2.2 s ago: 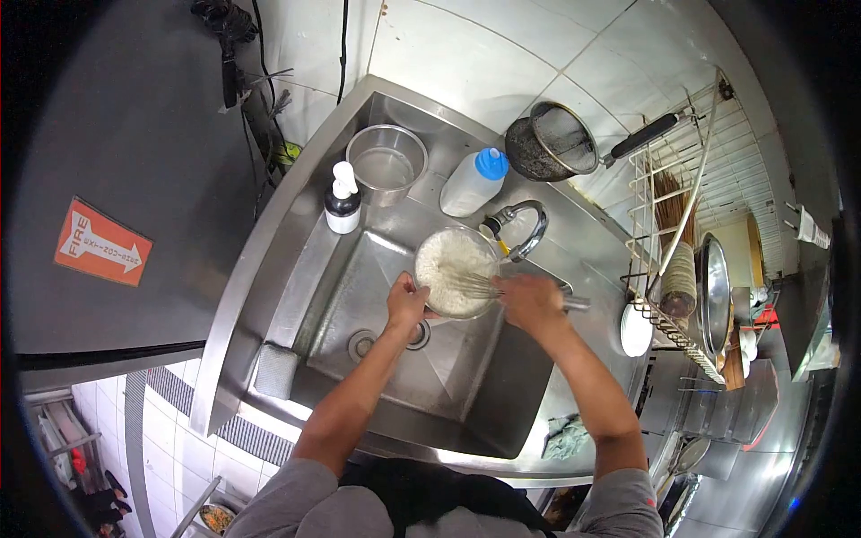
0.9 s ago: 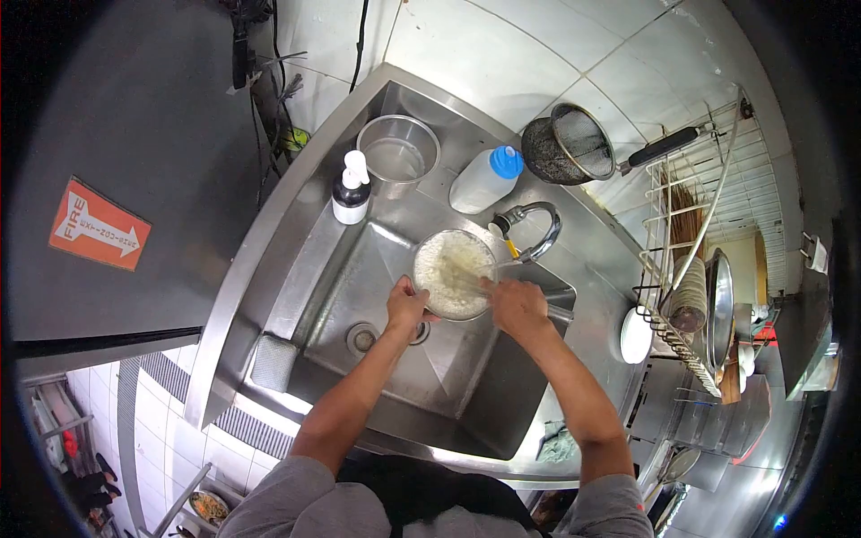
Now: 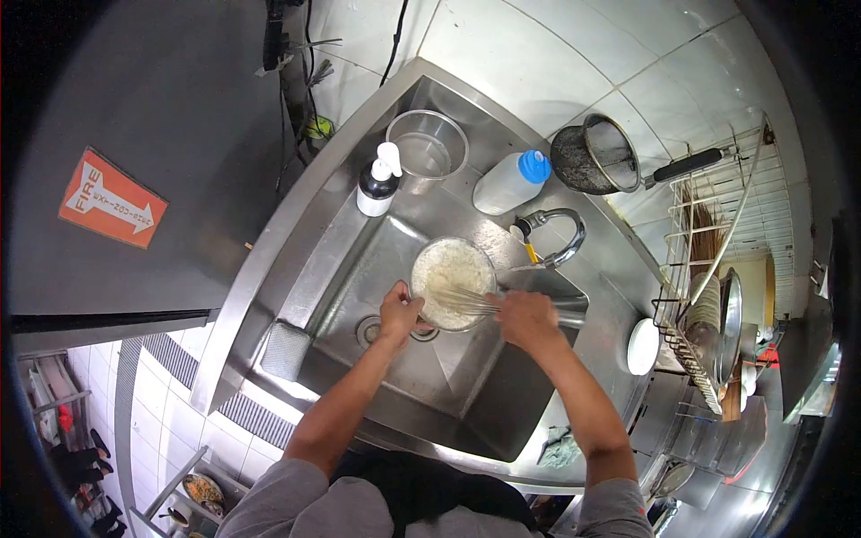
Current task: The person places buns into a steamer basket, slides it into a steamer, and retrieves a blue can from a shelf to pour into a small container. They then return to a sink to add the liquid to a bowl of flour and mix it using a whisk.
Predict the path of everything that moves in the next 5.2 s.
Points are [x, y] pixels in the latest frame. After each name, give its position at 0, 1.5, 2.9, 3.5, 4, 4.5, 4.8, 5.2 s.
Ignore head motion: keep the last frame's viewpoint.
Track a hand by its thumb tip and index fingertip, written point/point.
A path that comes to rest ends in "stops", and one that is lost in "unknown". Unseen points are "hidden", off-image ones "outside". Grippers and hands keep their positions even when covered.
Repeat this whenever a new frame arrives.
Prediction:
metal bowl of batter: [453, 284] [427, 308] [477, 266] [467, 271] [461, 278] [421, 305] [406, 313] [406, 320]
metal wire whisk: [500, 307] [498, 328] [532, 283] [510, 304] [507, 309] [462, 325] [452, 338] [465, 338]
left hand: [423, 300]/[413, 300] [396, 327]/[385, 329] [447, 282]/[438, 280] [441, 287]/[430, 288] [430, 294]/[422, 292] [392, 326]/[383, 326] [380, 335]/[368, 336] [377, 340]/[371, 339]
right hand: [502, 313]/[490, 293] [500, 337]/[488, 314] [532, 292]/[522, 272] [508, 310]/[509, 297] [506, 314]/[493, 292] [469, 333]/[452, 310] [458, 343]/[440, 325] [466, 353]/[450, 327]

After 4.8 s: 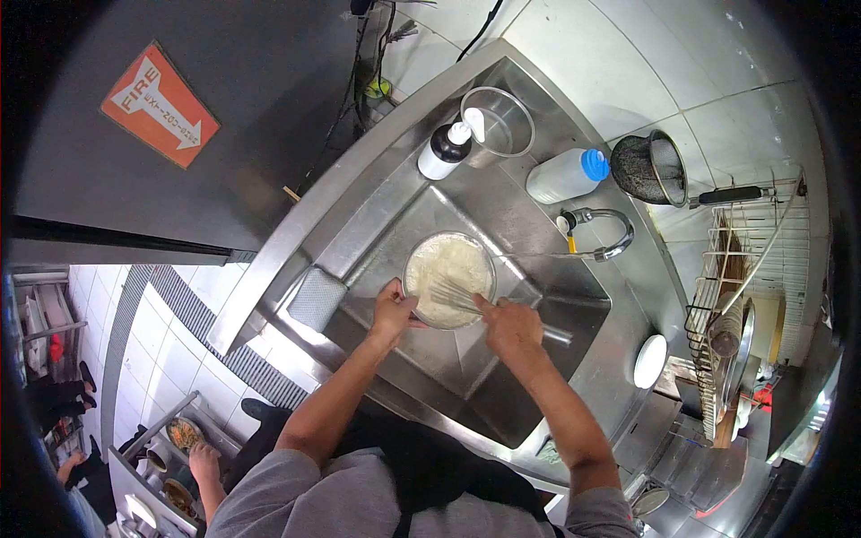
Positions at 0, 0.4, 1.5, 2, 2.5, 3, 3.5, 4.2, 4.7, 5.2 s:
metal bowl of batter: [449, 280] [448, 287] [495, 279] [500, 272] [520, 250] [496, 265] [483, 298] [479, 286] [499, 277] [503, 269]
metal wire whisk: [492, 312] [504, 314] [554, 281] [554, 300] [557, 281] [535, 292] [531, 320] [516, 318] [535, 299] [550, 297]
left hand: [418, 298]/[407, 297] [415, 302]/[410, 300] [459, 289]/[449, 286] [468, 282]/[460, 280] [488, 262]/[478, 259] [461, 276]/[452, 272] [446, 309]/[436, 307] [446, 301]/[440, 297] [464, 289]/[456, 286] [469, 279]/[462, 276]
right hand: [498, 318]/[482, 297] [503, 329]/[491, 302] [559, 292]/[546, 267] [551, 308]/[540, 289] [560, 289]/[551, 266] [533, 305]/[524, 280] [522, 334]/[513, 309] [527, 331]/[518, 303] [538, 318]/[531, 293] [546, 310]/[542, 283]

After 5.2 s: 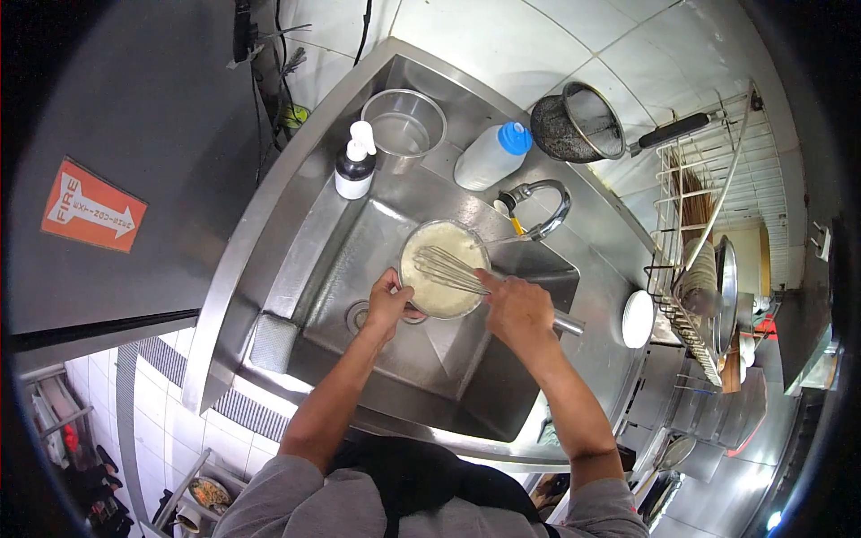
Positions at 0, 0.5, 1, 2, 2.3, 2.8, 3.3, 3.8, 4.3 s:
metal bowl of batter: [444, 270] [413, 287] [421, 297] [410, 285] [405, 281] [407, 282] [402, 278] [421, 285] [454, 263]
metal wire whisk: [494, 289] [485, 318] [478, 269] [444, 290] [447, 319] [467, 313] [452, 309] [491, 300] [508, 278]
left hand: [412, 289]/[403, 288] [383, 312]/[372, 309] [386, 319]/[376, 317] [382, 310]/[371, 310] [376, 311]/[366, 309] [376, 312]/[367, 311] [371, 308]/[362, 307] [387, 309]/[379, 307] [420, 285]/[412, 282]
right hand: [492, 304]/[482, 277] [487, 330]/[468, 309] [476, 281]/[455, 266] [442, 302]/[429, 281] [450, 330]/[434, 306] [474, 325]/[452, 308] [461, 324]/[434, 301] [488, 312]/[471, 292] [506, 288]/[499, 270]

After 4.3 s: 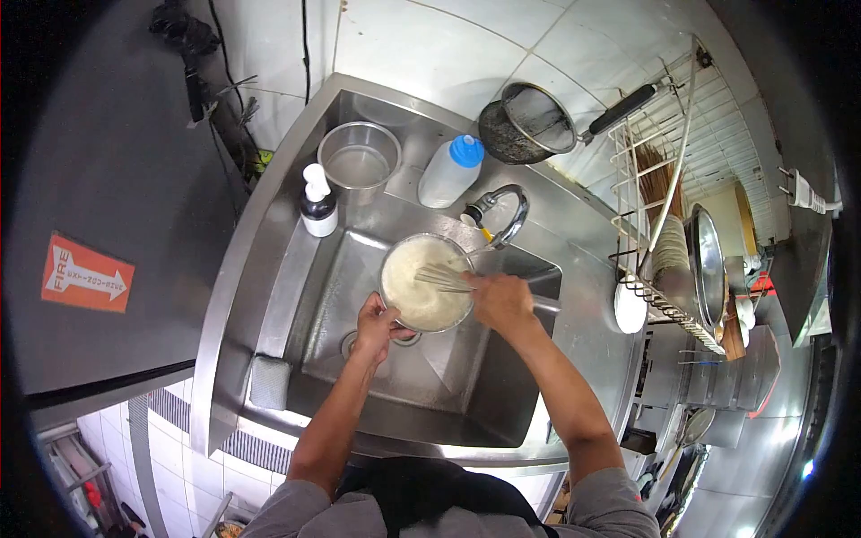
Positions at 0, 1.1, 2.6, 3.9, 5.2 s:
metal bowl of batter: [428, 282] [402, 306] [472, 355] [595, 350] [595, 345]
metal wire whisk: [482, 289] [465, 300] [528, 362] [620, 365] [650, 371]
left hand: [398, 309]/[390, 308] [375, 331]/[366, 332] [436, 373]/[428, 370] [568, 351]/[566, 344] [456, 238]/[457, 241]
right hand: [481, 299]/[472, 282] [466, 323]/[448, 300] [530, 372]/[517, 354] [621, 369]/[617, 364] [647, 376]/[651, 371]

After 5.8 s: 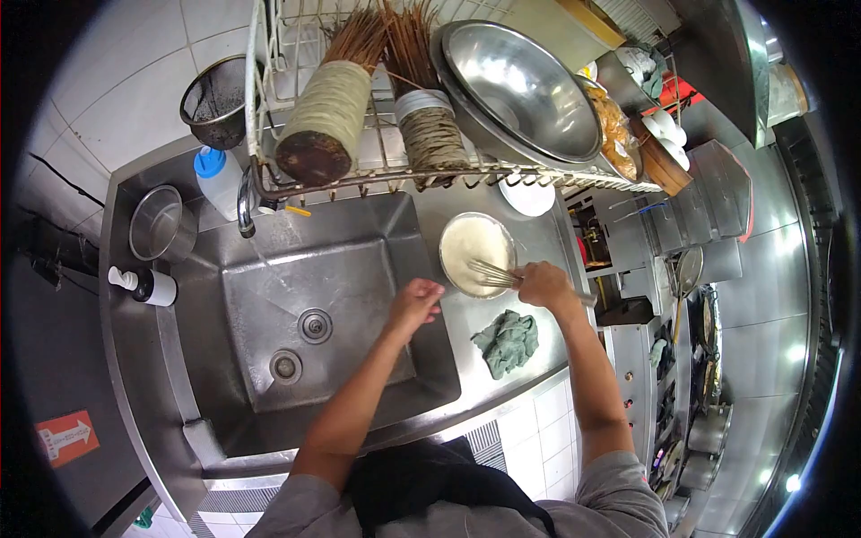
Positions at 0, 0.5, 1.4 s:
metal wire whisk: [525, 284] [522, 280] [546, 273]
left hand: [440, 288]/[434, 288] [451, 269]/[447, 274] [452, 268]/[448, 273]
right hand: [517, 280]/[516, 276] [527, 277]/[521, 274] [541, 272]/[543, 273]

